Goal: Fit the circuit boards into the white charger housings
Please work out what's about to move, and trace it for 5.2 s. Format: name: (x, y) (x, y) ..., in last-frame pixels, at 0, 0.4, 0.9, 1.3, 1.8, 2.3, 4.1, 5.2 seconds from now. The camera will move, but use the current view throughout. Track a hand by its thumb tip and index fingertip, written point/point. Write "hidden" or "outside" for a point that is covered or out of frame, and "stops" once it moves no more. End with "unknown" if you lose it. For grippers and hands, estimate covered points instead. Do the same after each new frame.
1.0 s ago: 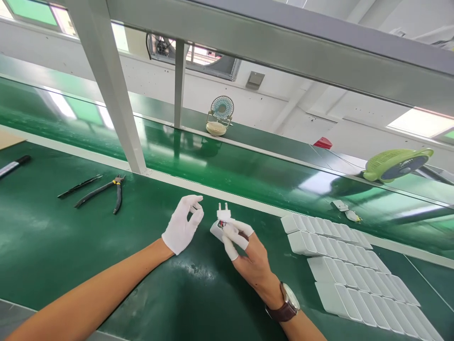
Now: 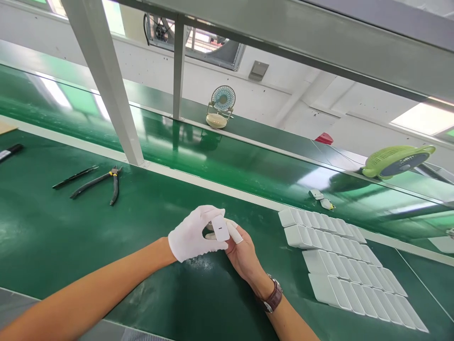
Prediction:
white charger housing with plug: (221, 228) (220, 224) (218, 220) (222, 228) (227, 227) (222, 223) (198, 207) (202, 221)
black tweezers: (75, 176) (75, 176) (75, 176) (81, 172) (182, 219) (272, 220) (224, 238) (236, 241)
left hand: (221, 240)/(224, 211) (220, 236)/(223, 211) (194, 204)/(196, 192) (84, 176)/(83, 170) (164, 212)/(159, 217) (222, 232)/(212, 205) (206, 219)/(202, 201) (200, 201)/(210, 209)
right hand: (227, 221)/(217, 215) (228, 222)/(220, 216) (224, 229)/(226, 214) (228, 249)/(233, 234) (218, 252)/(220, 235) (268, 222)/(260, 211) (244, 234)/(246, 220) (227, 241)/(221, 231)

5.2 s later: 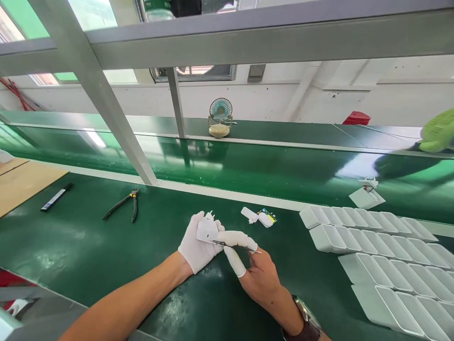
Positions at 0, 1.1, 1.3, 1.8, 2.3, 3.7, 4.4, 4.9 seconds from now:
white charger housing with plug: (207, 229) (206, 231) (206, 231) (208, 233) (207, 234) (223, 232) stops
black tweezers: (238, 246) (234, 249) (234, 249) (232, 254) (230, 253) (248, 213) (124, 197) (112, 197)
left hand: (205, 210)/(215, 217) (204, 210)/(216, 220) (206, 211)/(215, 222) (207, 213)/(217, 224) (207, 216)/(210, 223) (227, 248)/(216, 204) (135, 194)/(139, 192) (119, 189)/(116, 193)
right hand: (229, 247)/(221, 237) (224, 248)/(217, 242) (225, 247)/(218, 242) (224, 251)/(217, 245) (221, 252)/(214, 249) (254, 233)/(252, 213) (217, 255)/(221, 257) (224, 249)/(231, 259)

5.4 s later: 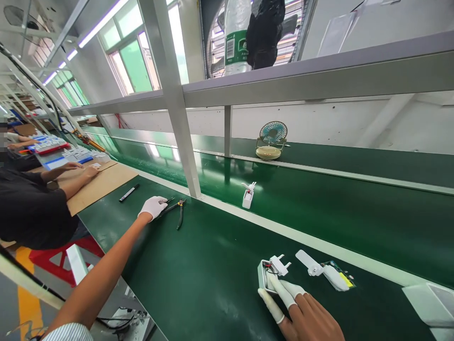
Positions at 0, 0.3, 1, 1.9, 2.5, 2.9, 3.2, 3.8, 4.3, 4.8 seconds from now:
white charger housing with plug: (265, 277) (263, 281) (278, 299) (260, 277) (266, 268) (265, 272) (272, 279) (271, 282) (273, 270) (265, 271)
left hand: (167, 202)/(167, 200) (194, 214)/(193, 208) (260, 281)/(274, 284) (259, 270)/(268, 249) (243, 243)/(250, 229) (255, 255)/(255, 234) (273, 299)/(270, 261) (270, 295)/(269, 262) (270, 298)/(263, 249) (262, 268)/(256, 238)

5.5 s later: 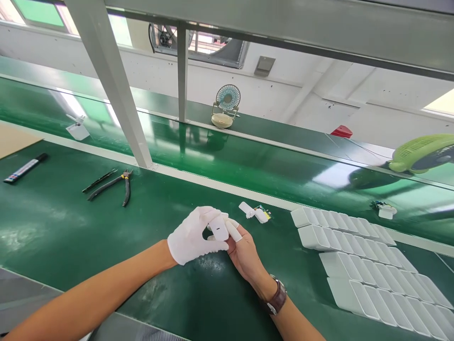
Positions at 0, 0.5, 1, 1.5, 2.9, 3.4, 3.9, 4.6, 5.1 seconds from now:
white charger housing with plug: (219, 228) (219, 229) (219, 221) (213, 227) (219, 232) (220, 236) stops
left hand: (222, 238)/(223, 213) (224, 243)/(220, 211) (210, 218)/(208, 199) (200, 208)/(205, 196) (226, 247)/(220, 212) (226, 253)/(220, 217) (225, 255)/(222, 220) (225, 252)/(222, 219) (228, 251)/(233, 222)
right hand: (225, 220)/(217, 215) (227, 222)/(217, 213) (220, 233)/(212, 221) (222, 232)/(213, 221) (223, 225)/(212, 223) (223, 226)/(211, 222) (225, 226)/(211, 221) (220, 229)/(207, 228) (228, 227)/(217, 222)

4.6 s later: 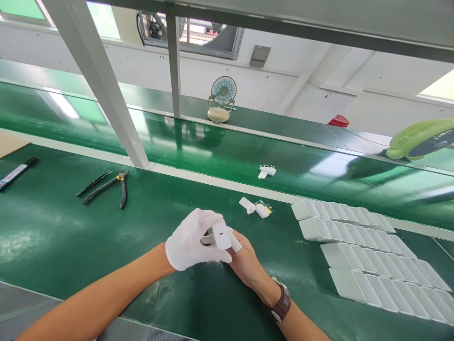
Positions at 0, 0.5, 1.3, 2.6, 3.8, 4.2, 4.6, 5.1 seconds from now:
white charger housing with plug: (221, 234) (224, 234) (223, 230) (218, 223) (227, 231) (227, 231) (223, 227) (219, 206)
black tweezers: (94, 183) (94, 183) (94, 183) (94, 183) (85, 170) (191, 265) (264, 235) (274, 228)
circuit board with white plug cap: (267, 171) (267, 171) (267, 171) (242, 170) (261, 228) stops
left hand: (227, 250)/(223, 218) (231, 249)/(235, 220) (226, 241)/(232, 217) (239, 172)/(239, 167) (76, 173)/(81, 179) (181, 246)/(173, 253) (218, 234)/(212, 210) (214, 186)/(219, 195)
right hand: (222, 228)/(208, 228) (230, 226)/(218, 220) (233, 226)/(222, 217) (229, 243)/(228, 216) (247, 236)/(246, 219) (228, 279)/(230, 252) (276, 235)/(258, 232) (279, 234)/(267, 223)

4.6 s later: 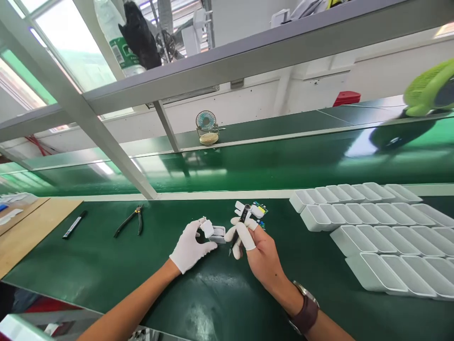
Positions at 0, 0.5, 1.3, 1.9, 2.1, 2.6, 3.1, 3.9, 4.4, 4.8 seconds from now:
white charger housing with plug: (215, 233) (201, 213) (194, 226) (198, 225) (198, 226) (196, 228) (197, 229) (198, 230) stops
black tweezers: (239, 229) (246, 221) (220, 238) (218, 251) stops
left hand: (214, 241)/(207, 220) (196, 198)/(204, 205) (194, 211)/(197, 214) (194, 210)/(200, 216) (195, 210)/(201, 216) (196, 210)/(202, 218) (198, 212)/(202, 219) (199, 213)/(201, 221) (199, 215)/(200, 224) (200, 216)/(200, 227)
right hand: (236, 224)/(230, 227) (239, 223)/(235, 217) (210, 236)/(202, 227) (214, 246)/(198, 238) (212, 245)/(199, 238) (211, 247)/(198, 240) stops

